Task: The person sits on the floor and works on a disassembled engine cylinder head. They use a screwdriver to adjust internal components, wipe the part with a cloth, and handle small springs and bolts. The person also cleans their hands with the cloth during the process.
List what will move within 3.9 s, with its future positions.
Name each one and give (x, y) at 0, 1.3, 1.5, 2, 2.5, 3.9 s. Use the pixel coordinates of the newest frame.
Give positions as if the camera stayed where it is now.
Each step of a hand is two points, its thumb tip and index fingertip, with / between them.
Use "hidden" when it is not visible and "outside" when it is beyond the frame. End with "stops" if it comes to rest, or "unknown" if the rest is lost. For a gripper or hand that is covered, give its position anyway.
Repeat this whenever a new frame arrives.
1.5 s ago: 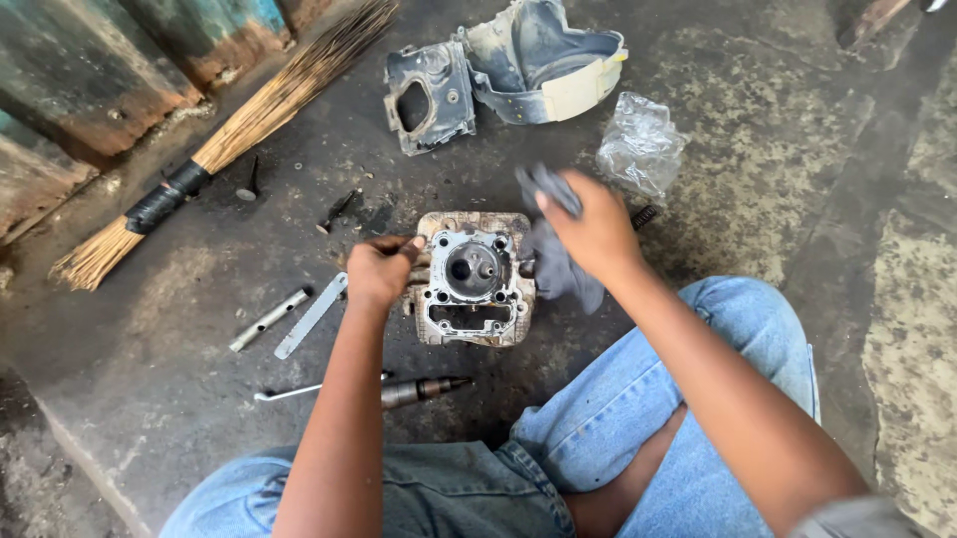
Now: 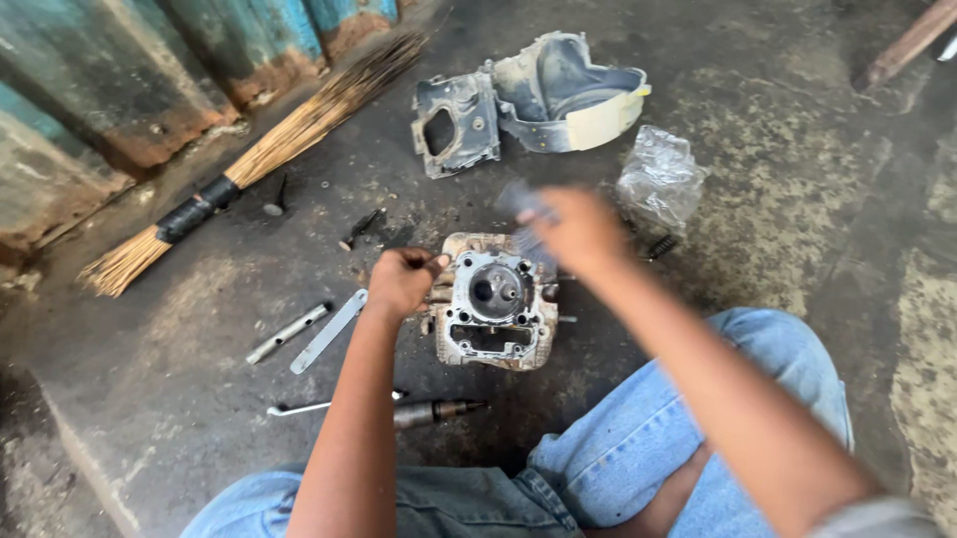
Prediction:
metal engine cylinder head: (496, 299) (490, 295) (485, 308) (479, 308) (483, 310) (491, 309)
grey cloth: (526, 221) (483, 296) (548, 385) (581, 338) (656, 314) (666, 305)
left hand: (448, 260)/(440, 267) (446, 257)/(442, 265) (444, 256)/(439, 255) (446, 255)/(443, 264) (445, 258)/(442, 263) (456, 256)/(418, 307)
right hand: (521, 218)/(525, 211) (478, 340)/(491, 327) (550, 346)/(530, 345) (605, 306)/(587, 283) (635, 316)/(654, 317) (551, 284)/(539, 273)

